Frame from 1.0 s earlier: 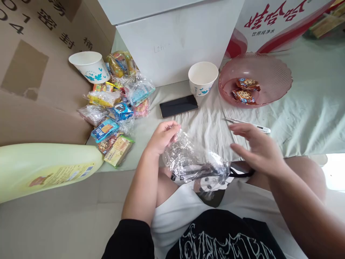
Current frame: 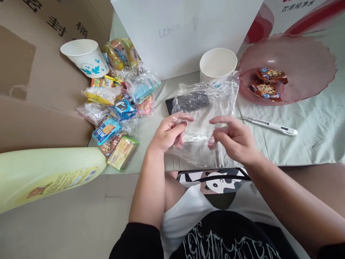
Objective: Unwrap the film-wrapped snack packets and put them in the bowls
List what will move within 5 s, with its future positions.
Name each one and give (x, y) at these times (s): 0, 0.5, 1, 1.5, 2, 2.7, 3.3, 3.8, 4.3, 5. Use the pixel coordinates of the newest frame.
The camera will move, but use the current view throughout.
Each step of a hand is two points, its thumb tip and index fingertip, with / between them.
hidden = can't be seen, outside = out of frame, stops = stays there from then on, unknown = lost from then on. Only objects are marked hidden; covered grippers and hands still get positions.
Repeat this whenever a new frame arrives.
clear plastic film: (204, 119) (202, 148) (208, 134) (213, 145) (206, 132) (201, 125) (178, 108) (218, 56) hidden hidden
teal snack packet: (144, 87) (144, 87) (144, 87) (144, 87) (144, 87) (144, 87) (144, 87) (144, 87) (144, 87) (164, 81)
left hand: (190, 123)/(192, 121) (191, 124)/(195, 136) (199, 130)/(195, 113) (202, 134)/(200, 134) (190, 119)/(188, 123) (204, 120)/(201, 124) (171, 110)/(169, 107) (164, 108)/(165, 108) (149, 106)/(148, 111) (148, 99)/(153, 104)
right hand: (209, 132)/(205, 126) (229, 131)/(213, 142) (213, 137)/(215, 134) (229, 134)/(224, 138) (217, 134)/(215, 126) (206, 125)/(205, 116) (176, 115)/(179, 111) (219, 61)/(217, 55) (185, 34)/(203, 49) (167, 96)/(154, 72)

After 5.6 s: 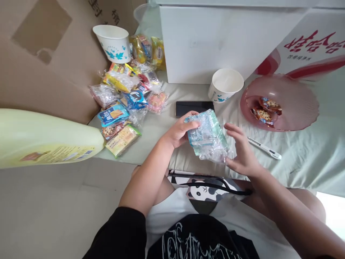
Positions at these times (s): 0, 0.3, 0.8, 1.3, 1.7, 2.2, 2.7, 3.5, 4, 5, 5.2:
teal snack packet: (206, 132) (216, 130) (199, 110) (211, 119) (221, 130) (217, 129) (222, 135) (225, 133) (229, 131) (231, 137) (233, 141)
clear plastic film: hidden hidden hidden hidden hidden hidden (240, 146) (212, 139) (225, 146) (222, 132) (213, 136)
white utility knife: (264, 148) (264, 148) (254, 141) (251, 148) (237, 142) (244, 138) (247, 135) (253, 131) stops
left hand: (203, 123)/(198, 118) (220, 130)/(213, 123) (203, 113)/(189, 101) (212, 121)/(200, 109) (221, 135)/(216, 123) (217, 124)/(203, 118) (193, 116)/(192, 112) (217, 127)/(207, 134) (232, 135)/(214, 143) (219, 130)/(214, 134) (197, 122)/(201, 128)
right hand: (222, 152)/(222, 135) (223, 142)/(223, 145) (248, 138)/(250, 134) (255, 145)/(256, 147) (241, 143)/(232, 145) (245, 139)/(241, 132) (250, 147)/(238, 145) (242, 145)/(236, 141) (235, 141)/(232, 131) (247, 135)/(233, 137) (254, 130)/(232, 132)

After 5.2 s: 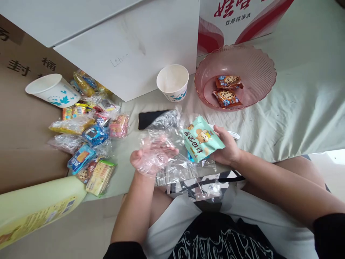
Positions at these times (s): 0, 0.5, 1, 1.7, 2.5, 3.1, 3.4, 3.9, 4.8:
teal snack packet: (202, 139) (207, 133) (231, 79) stops
clear plastic film: (167, 151) (148, 142) (154, 163) (190, 150) (189, 141) (184, 137) (184, 137) (186, 139) (184, 143)
left hand: (139, 149)/(154, 147) (101, 132)/(109, 135) (129, 162)/(140, 161) (167, 135)/(168, 124) (159, 131)/(148, 117) (143, 126)/(138, 126) (144, 130)/(141, 133) (154, 130)/(149, 125) (154, 131)/(154, 131)
right hand: (210, 126)/(194, 133) (208, 136)/(198, 126) (205, 150)/(201, 121) (209, 122)/(214, 127) (220, 120)/(225, 109) (222, 122)/(224, 122) (223, 122)/(225, 122) (222, 123)/(225, 123) (218, 127)/(220, 126)

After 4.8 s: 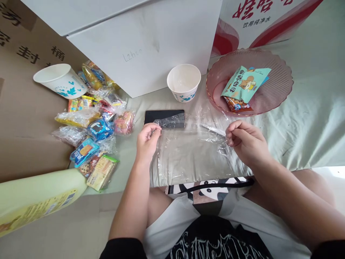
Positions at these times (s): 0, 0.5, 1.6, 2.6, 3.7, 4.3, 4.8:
clear plastic film: (191, 145) (193, 143) (192, 144) (191, 145) (188, 146) (212, 165) (199, 155)
left hand: (160, 130)/(161, 131) (170, 137)/(167, 121) (153, 132)/(150, 138) (190, 144)/(178, 118) (183, 141)/(182, 140) (199, 152)/(195, 139) (183, 142)/(189, 133)
right hand: (228, 131)/(230, 130) (228, 130)/(224, 127) (235, 134)/(234, 137) (204, 145)/(210, 123) (204, 149)/(201, 148) (212, 138)/(217, 142) (206, 147)/(208, 151)

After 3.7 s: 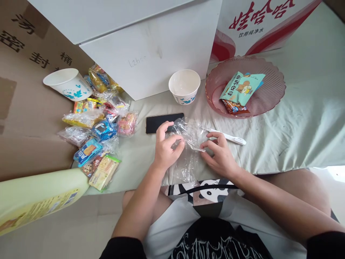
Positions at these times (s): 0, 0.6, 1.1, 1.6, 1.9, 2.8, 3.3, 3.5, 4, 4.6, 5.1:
clear plastic film: (188, 146) (211, 164) (199, 154) (197, 152) (196, 153) (202, 159) (195, 159) (195, 151) (200, 153) (169, 91) (184, 89)
left hand: (183, 141)/(183, 141) (199, 152)/(195, 140) (184, 141)/(190, 133) (192, 145)/(189, 143) (187, 144)/(183, 140) (200, 155)/(197, 142) (202, 152)/(197, 148) (199, 146)/(191, 147) (206, 155)/(205, 152) (171, 94)/(166, 98) (179, 68)/(177, 71)
right hand: (203, 150)/(201, 149) (211, 138)/(216, 142) (206, 147)/(208, 151) (205, 146)/(207, 151) (207, 145)/(205, 143) (204, 165)/(205, 164) (201, 159)/(208, 164) (202, 160)/(203, 159) (205, 158)/(209, 160) (208, 170)/(202, 172) (209, 171)/(204, 174)

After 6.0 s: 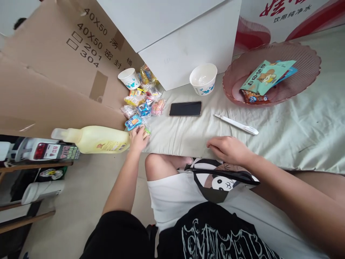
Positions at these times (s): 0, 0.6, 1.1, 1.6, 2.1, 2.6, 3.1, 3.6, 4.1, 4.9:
white utility knife: (237, 124) (228, 122) (206, 128) (224, 111) (236, 114) stops
green-edged cracker packet: (146, 132) (189, 128) (194, 118) (196, 126) (198, 131) (200, 135) (204, 129) (203, 130) stops
left hand: (148, 136)/(144, 126) (178, 120)/(185, 114) (189, 120)/(188, 108) (195, 133)/(190, 122) (194, 125)/(196, 124) (200, 133)/(204, 125) (201, 130)/(201, 124) (198, 125)/(197, 128) stops
right hand: (213, 147)/(208, 149) (233, 126)/(231, 124) (210, 133)/(206, 130) (223, 122)/(220, 118) (204, 139)/(198, 128) (206, 136)/(204, 135) (219, 124)/(217, 126) (215, 126)/(214, 130) (214, 128)/(213, 131) (213, 129)/(212, 132)

